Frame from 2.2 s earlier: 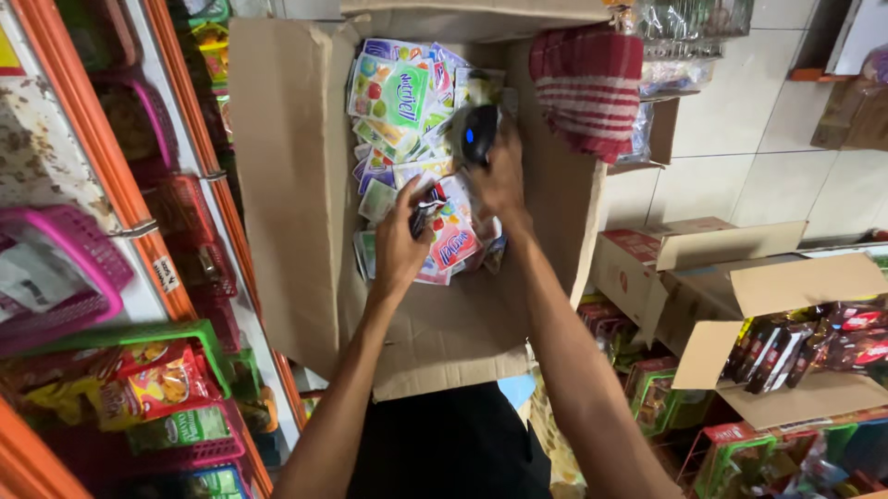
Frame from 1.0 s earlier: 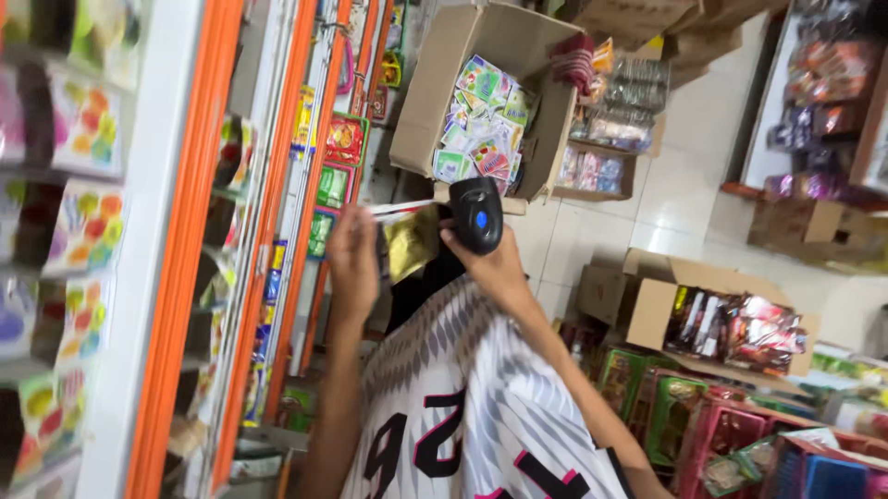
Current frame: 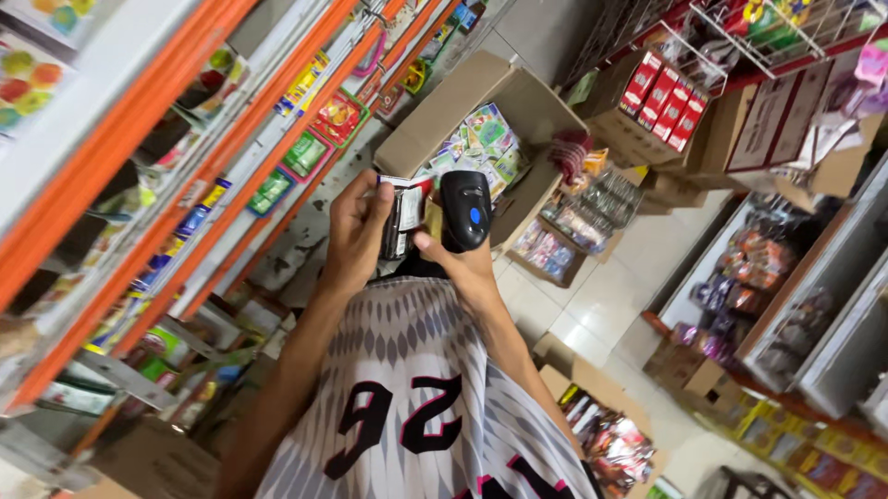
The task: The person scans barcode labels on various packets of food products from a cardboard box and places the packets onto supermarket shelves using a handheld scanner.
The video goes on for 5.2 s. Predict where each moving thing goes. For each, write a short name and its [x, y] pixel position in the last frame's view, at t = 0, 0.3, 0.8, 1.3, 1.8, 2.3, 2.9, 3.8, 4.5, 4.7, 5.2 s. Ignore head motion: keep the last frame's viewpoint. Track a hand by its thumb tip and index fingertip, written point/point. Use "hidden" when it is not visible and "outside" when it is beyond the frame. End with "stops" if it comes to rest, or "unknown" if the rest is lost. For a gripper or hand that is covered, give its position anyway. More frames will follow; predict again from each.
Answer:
black handheld barcode scanner: [465, 209] [505, 182] [448, 156] [453, 261] [484, 162] [556, 124] [530, 28] outside outside outside [401, 67]
bunch of gold, black and red packets: [408, 216] [445, 203] [400, 207] [379, 223] [409, 212] [485, 126] [463, 30] outside outside [401, 14] hidden
left hand: [389, 188]/[393, 199] [435, 183]/[419, 164] [440, 221]/[410, 189] [407, 245]/[381, 214] [432, 237]/[385, 206] [467, 141]/[421, 109] [468, 77]/[407, 42] [449, 31]/outside [420, 40]/outside [417, 27]/outside [359, 95]/[327, 71]
right hand: [418, 240]/[437, 203] [473, 206]/[482, 183] [424, 181]/[424, 169] [496, 260]/[461, 249] [463, 206]/[468, 183] [508, 155]/[522, 139] [488, 39]/[504, 30] outside [419, 28]/[419, 2] [413, 33]/[417, 12] [386, 97]/[381, 75]

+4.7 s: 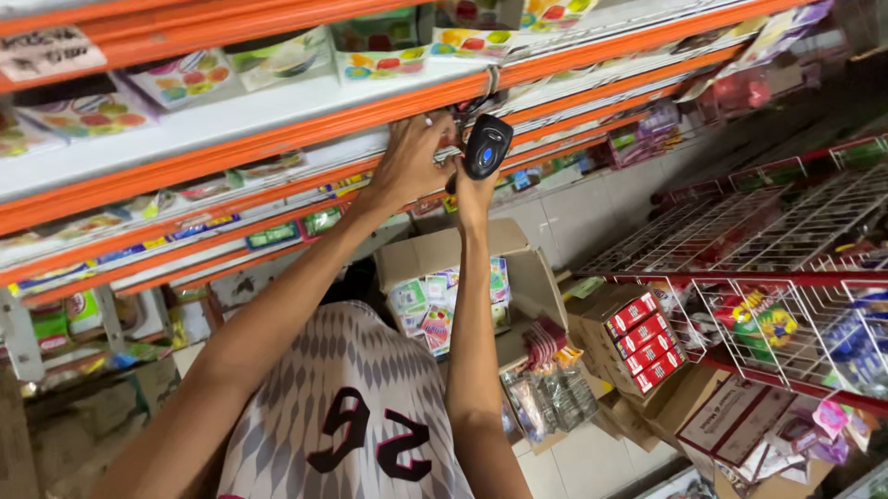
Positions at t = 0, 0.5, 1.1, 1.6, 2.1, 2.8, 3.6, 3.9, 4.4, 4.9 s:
black handheld barcode scanner: [484, 147] [425, 181] [424, 190] [422, 203] [371, 192] [263, 197] [261, 210] [254, 214] [432, 325] [481, 336]
left hand: [450, 165]/[444, 128] [373, 182]/[360, 149] [365, 155]/[348, 137] [388, 197]/[386, 172] [322, 186]/[301, 154] [234, 224]/[203, 195] [210, 216]/[188, 193] [229, 232]/[211, 204] [377, 362]/[391, 349] [447, 291]/[451, 283]
right hand: [455, 162]/[468, 149] [398, 195]/[406, 176] [394, 203]/[401, 189] [395, 210]/[400, 199] [351, 213]/[358, 200] [290, 217]/[260, 170] [259, 219]/[245, 180] [256, 225]/[238, 179] [409, 328]/[412, 326] [466, 335]/[465, 339]

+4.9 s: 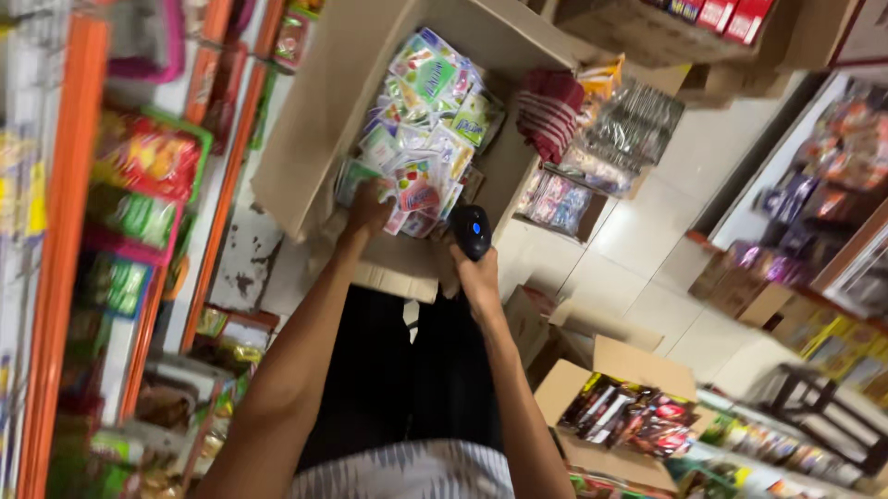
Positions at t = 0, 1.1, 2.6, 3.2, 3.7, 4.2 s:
black handheld barcode scanner: [470, 231] [509, 316] outside outside outside outside
bunch of pink and white jelly packets: [419, 191] [461, 215] outside outside outside outside
left hand: [398, 196]/[394, 181] [453, 201]/[452, 194] outside outside outside outside
right hand: [453, 247]/[454, 253] [485, 323]/[487, 331] outside outside outside outside

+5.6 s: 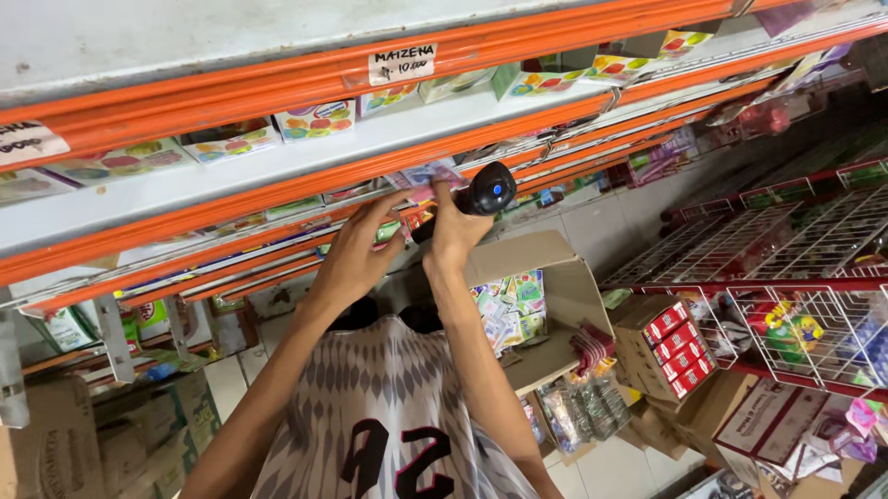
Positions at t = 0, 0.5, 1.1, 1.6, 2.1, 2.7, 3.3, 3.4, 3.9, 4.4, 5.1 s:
black handheld barcode scanner: [487, 190] [472, 170] [507, 192] [488, 206] [544, 353] [535, 350] [471, 295] [473, 300] [472, 331] [434, 270] [372, 257]
orange and white Nutrijell packet: hidden hidden hidden hidden [494, 316] [494, 316] [495, 310] [499, 306] [510, 344] [489, 321] [434, 238]
left hand: [405, 236]/[405, 188] [414, 218]/[405, 169] [422, 201]/[425, 152] [443, 225]/[468, 183] [507, 346]/[518, 337] [515, 336]/[514, 333] [482, 309]/[478, 305] [485, 312]/[482, 309] [486, 347]/[475, 343] [463, 313]/[457, 298] [392, 274]/[385, 253]
right hand: [438, 180]/[457, 188] [441, 172]/[447, 154] [474, 189]/[478, 183] [456, 214]/[460, 208] [518, 343]/[520, 351] [521, 348]/[520, 346] [498, 304]/[510, 312] [502, 301]/[514, 307] [529, 347]/[539, 334] [520, 335]/[531, 305] [486, 263]/[476, 233]

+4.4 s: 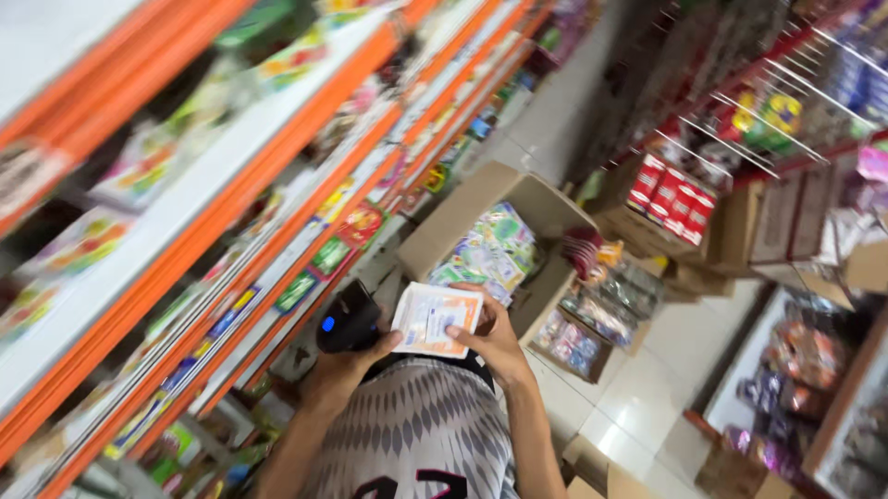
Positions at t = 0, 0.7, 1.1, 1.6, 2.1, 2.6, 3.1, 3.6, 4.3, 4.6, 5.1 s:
black handheld barcode scanner: [347, 317] [260, 357] [301, 300] [487, 355] [636, 400] [655, 317] [554, 278] [486, 155] [449, 90] [441, 98] [416, 125]
orange and white Nutrijell packet: [438, 320] [328, 289] [418, 289] [550, 299] [631, 367] [645, 364] [592, 279] [480, 18] hidden hidden hidden
left hand: [395, 339]/[386, 327] [287, 360]/[271, 344] [362, 326]/[345, 312] [482, 369]/[490, 340] [636, 394]/[655, 368] [681, 357]/[668, 333] [592, 299]/[571, 276] [468, 186]/[484, 122] [437, 117]/[435, 56] [435, 121]/[428, 64] [409, 159]/[387, 91]
right hand: [450, 331]/[452, 293] [357, 302]/[342, 275] [428, 310]/[428, 284] [580, 328]/[583, 312] [708, 369]/[664, 354] [694, 397]/[679, 371] [658, 301]/[636, 290] [524, 22]/[525, 6] [454, 1]/outside outside outside

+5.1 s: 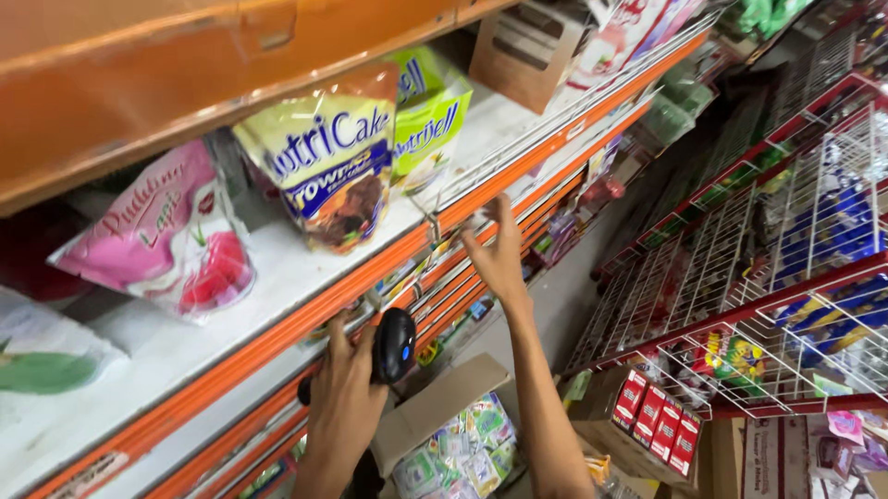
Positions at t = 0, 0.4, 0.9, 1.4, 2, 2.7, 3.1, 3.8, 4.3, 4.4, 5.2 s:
black handheld barcode scanner: [391, 347] [403, 374] [355, 411] [278, 422] [263, 448] outside outside outside outside outside [453, 462]
left hand: [379, 377]/[370, 315] [391, 393]/[381, 354] [353, 433]/[340, 389] [285, 453]/[253, 413] [275, 475]/[239, 424] outside outside outside outside outside/[315, 489] [460, 479]/[454, 458]
right hand: [460, 226]/[480, 189] [422, 280]/[429, 270] [387, 333]/[371, 328] [320, 367]/[313, 349] [314, 387]/[313, 377] [215, 477]/[195, 446] [212, 469]/[194, 457] outside [289, 492]/[277, 485] [373, 483]/[364, 468] [479, 465]/[478, 459]

